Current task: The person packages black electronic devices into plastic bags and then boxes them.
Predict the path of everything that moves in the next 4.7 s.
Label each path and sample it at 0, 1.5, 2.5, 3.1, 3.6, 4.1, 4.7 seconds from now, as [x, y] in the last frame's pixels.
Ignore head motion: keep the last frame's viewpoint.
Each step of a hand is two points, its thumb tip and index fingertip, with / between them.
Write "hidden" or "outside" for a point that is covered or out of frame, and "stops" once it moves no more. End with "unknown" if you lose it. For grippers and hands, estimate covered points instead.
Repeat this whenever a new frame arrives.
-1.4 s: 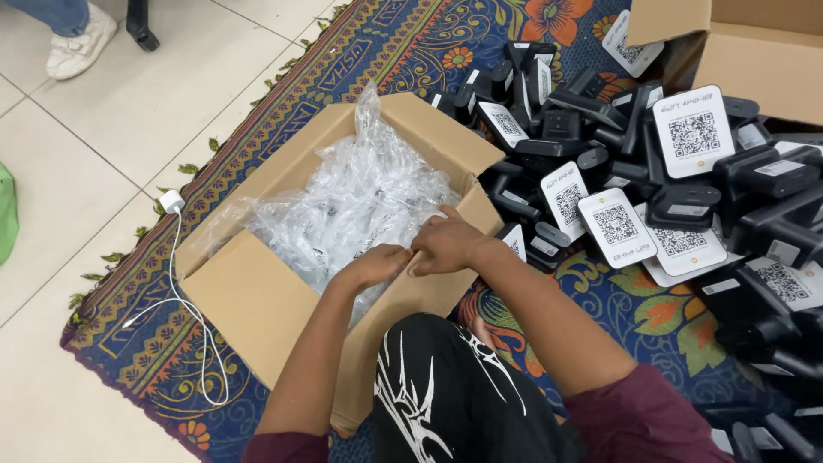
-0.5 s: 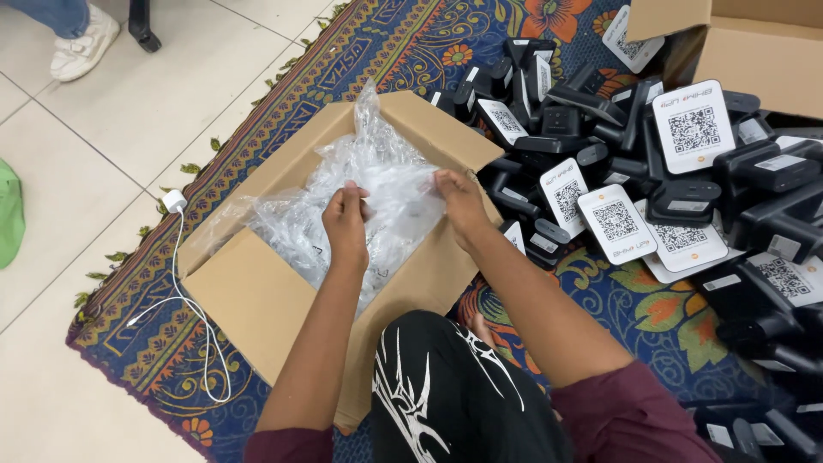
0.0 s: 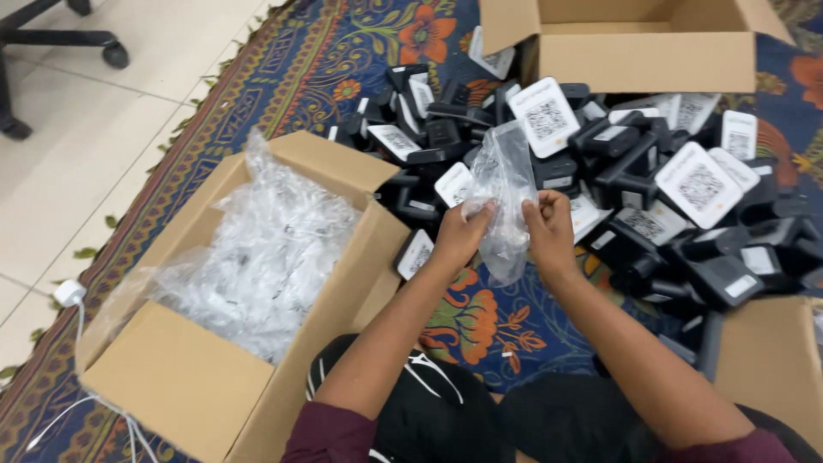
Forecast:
clear plastic bag: [503, 199] [536, 269] [517, 274] [523, 294] [548, 271] [538, 265] [540, 261]
left hand: [493, 206]/[496, 206] [480, 234]/[481, 232] [505, 230]/[504, 227] [532, 257]/[526, 246] [488, 243]/[484, 247] [473, 224]/[465, 240] [475, 222]/[476, 226]
right hand: [526, 202]/[532, 197] [579, 253]/[582, 249] [568, 253]/[538, 256] [545, 266]/[556, 250] [636, 237]/[622, 241] [616, 234]/[600, 237] [624, 239]/[611, 240]

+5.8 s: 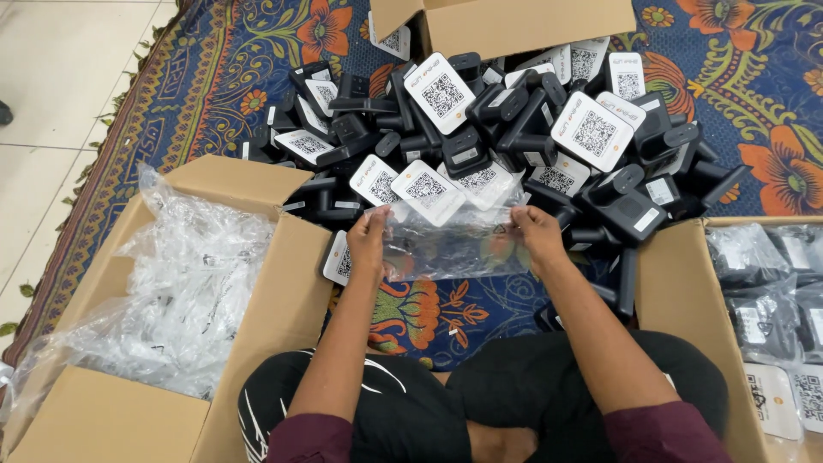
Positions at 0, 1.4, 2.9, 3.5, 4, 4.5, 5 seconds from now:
clear plastic bag: [453, 239] [468, 215] [461, 213] [459, 215] [477, 227] [437, 245] [419, 228]
left hand: [381, 211]/[390, 208] [412, 238]/[406, 211] [400, 233]/[399, 232] [416, 226]/[419, 228] [467, 249]/[452, 211] [399, 211]/[397, 209] [351, 214]/[356, 220]
right hand: [515, 210]/[509, 215] [533, 209]/[534, 201] [531, 222]/[526, 218] [459, 254]/[466, 220] [467, 245]/[460, 234] [469, 232]/[473, 231] [514, 194]/[508, 200]

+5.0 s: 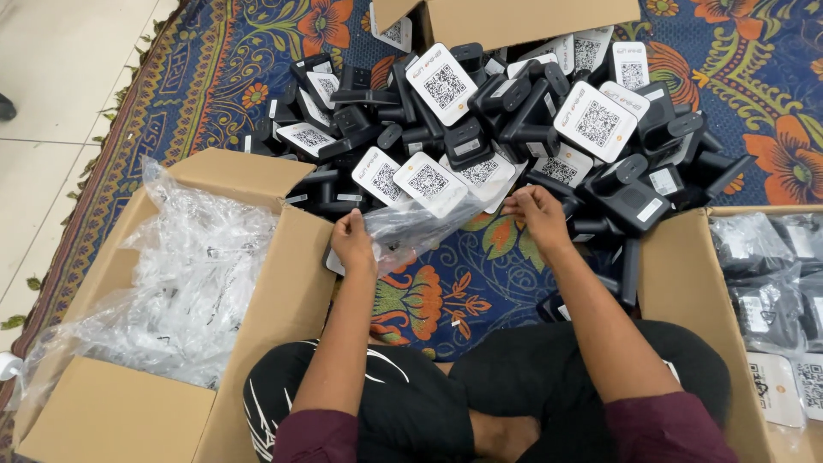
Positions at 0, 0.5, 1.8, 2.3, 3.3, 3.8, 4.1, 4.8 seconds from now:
clear plastic bag: [424, 225] [448, 238] [454, 220] [442, 246] [440, 238] [436, 228] stops
black device with white QR code face: [430, 183] [430, 183] [430, 183] [430, 183] [430, 183] [430, 183] [426, 177] [518, 163]
left hand: [356, 211]/[360, 217] [396, 214]/[397, 220] [399, 221]/[402, 223] [466, 240]/[449, 229] [433, 228]/[430, 230] [415, 218]/[410, 233] [414, 218]/[407, 230] [418, 217]/[412, 221]
right hand: [520, 191]/[514, 197] [503, 211]/[503, 200] [511, 209]/[507, 208] [476, 228]/[483, 213] [495, 209]/[488, 209] [443, 216]/[476, 185] [436, 221]/[454, 180] [527, 193]/[505, 161]

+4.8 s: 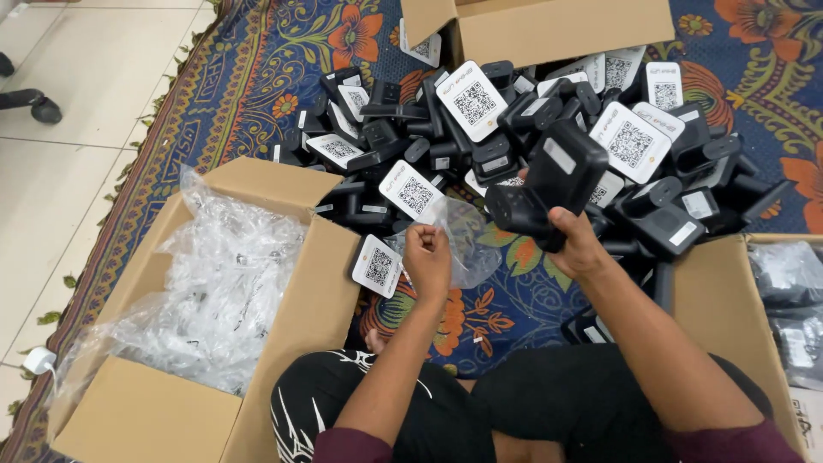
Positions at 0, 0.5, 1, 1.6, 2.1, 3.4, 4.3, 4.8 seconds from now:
clear plastic bag: [457, 242] [443, 238] [424, 241] [420, 236] [424, 233] [449, 270] [460, 230] [452, 233]
black device with white QR code face: [553, 184] [512, 248] [498, 266] [502, 263] [503, 259] [541, 240] [511, 243] [506, 245]
left hand: [440, 229]/[434, 233] [447, 232]/[440, 236] [452, 232]/[451, 224] [459, 234]/[462, 226] [459, 236]/[463, 227] [462, 234]/[463, 232] [462, 229]/[468, 226] [475, 236]/[479, 234]
right hand: [555, 210]/[532, 176] [543, 239]/[493, 230] [511, 254]/[499, 270] [519, 245]/[502, 255] [520, 239]/[504, 249] [543, 241]/[519, 201] [493, 279]/[529, 212] [488, 287]/[526, 222]

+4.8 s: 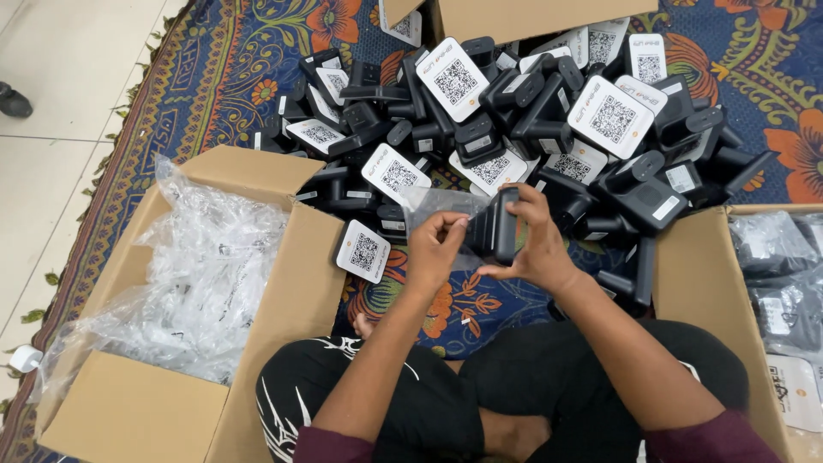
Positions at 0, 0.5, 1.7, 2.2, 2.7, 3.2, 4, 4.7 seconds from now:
clear plastic bag: [440, 219] [423, 225] [410, 202] [389, 190] [387, 165] [396, 142] [395, 185] [429, 180]
black device with white QR code face: [486, 226] [482, 240] [480, 208] [463, 216] [443, 226] [450, 224] [442, 232] [441, 235]
left hand: [463, 221]/[467, 219] [479, 231]/[484, 226] [445, 230]/[436, 215] [440, 223]/[416, 220] [451, 218]/[414, 192] [407, 207]/[399, 193] [435, 231]/[434, 212] [432, 229]/[421, 212]
right hand: [476, 271]/[510, 204] [472, 264]/[496, 211] [492, 223]/[522, 189] [514, 208]/[477, 219] [493, 224]/[446, 259] [458, 261]/[457, 253] [465, 254]/[466, 234] [485, 239]/[480, 234]

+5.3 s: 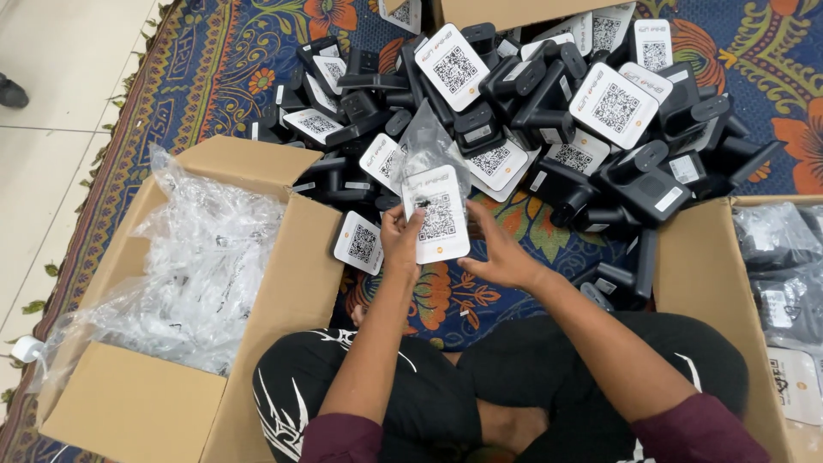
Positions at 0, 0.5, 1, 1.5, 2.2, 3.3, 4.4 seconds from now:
clear plastic bag: [427, 152] [428, 133] [426, 131] [432, 135] [442, 140] [449, 160] [463, 181]
black device with white QR code face: [435, 215] [446, 201] [444, 195] [445, 198] [445, 198] [446, 198] [479, 210]
left hand: [420, 211]/[410, 207] [434, 211]/[414, 187] [436, 211]/[415, 187] [435, 212]/[415, 195] [436, 213]/[412, 192] [441, 215]/[415, 187] [456, 213]/[421, 186]
right hand: [460, 263]/[466, 200] [455, 253]/[477, 185] [458, 248]/[477, 197] [458, 253]/[477, 197] [459, 253]/[483, 207] [462, 253]/[481, 202] [477, 236]/[467, 222]

